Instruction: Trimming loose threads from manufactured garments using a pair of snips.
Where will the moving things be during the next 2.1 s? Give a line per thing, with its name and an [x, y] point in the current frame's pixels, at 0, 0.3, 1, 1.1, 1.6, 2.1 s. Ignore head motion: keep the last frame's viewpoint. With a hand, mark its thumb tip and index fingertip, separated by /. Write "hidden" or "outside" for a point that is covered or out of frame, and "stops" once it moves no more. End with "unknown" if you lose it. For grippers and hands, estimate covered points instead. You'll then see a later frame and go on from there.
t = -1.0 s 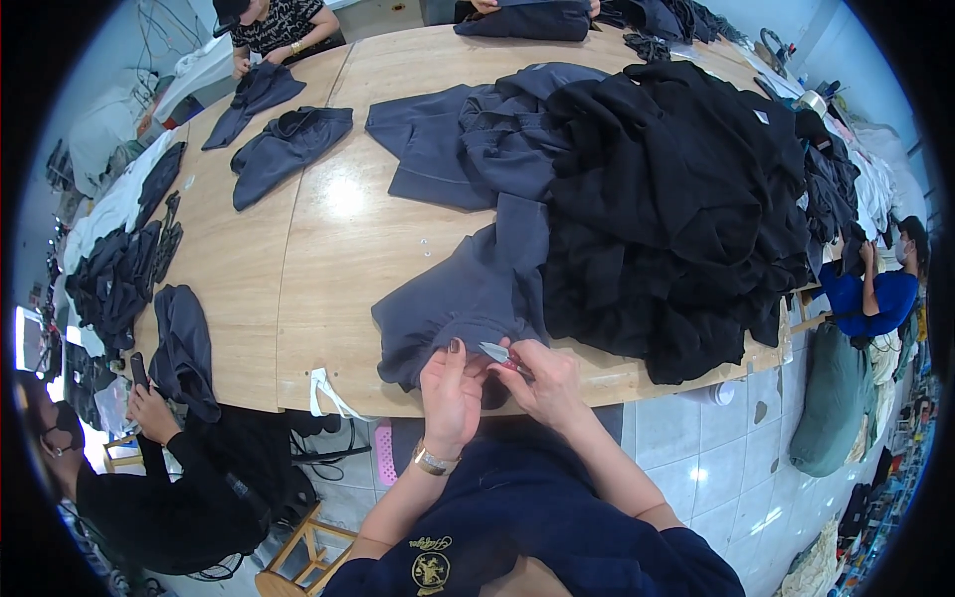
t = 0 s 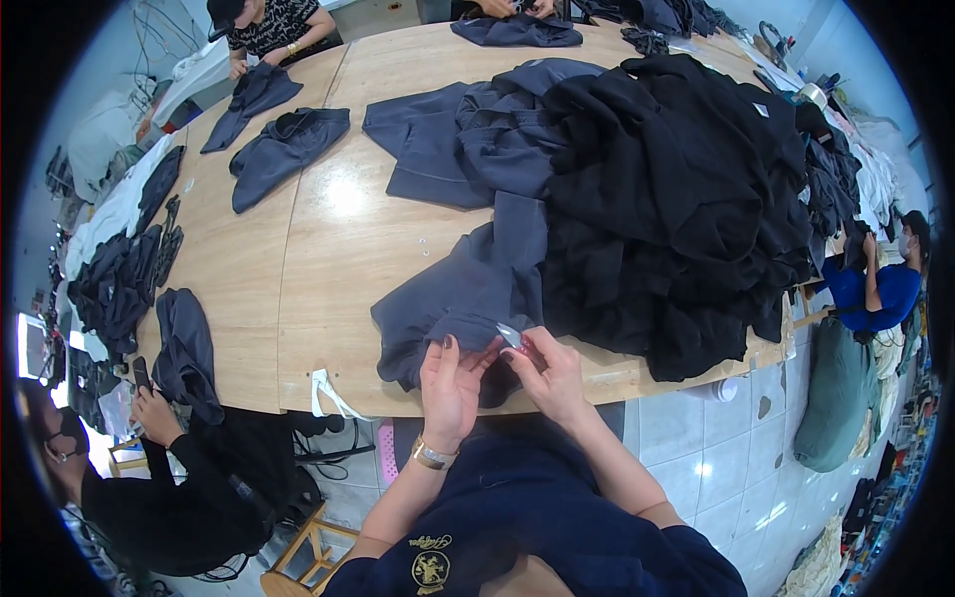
red-handled thread snips: [516, 342] [515, 344] [521, 324] [521, 324] [520, 322] [529, 328]
left hand: [447, 337]/[466, 323] [443, 337]/[466, 321] [463, 345]/[483, 335] [464, 344]/[484, 336] [482, 351]/[487, 357] [458, 337]/[477, 328]
right hand: [507, 351]/[522, 348] [506, 354]/[522, 347] [499, 335]/[502, 338] [500, 336]/[503, 338] [503, 338]/[501, 337] [509, 338]/[510, 340]

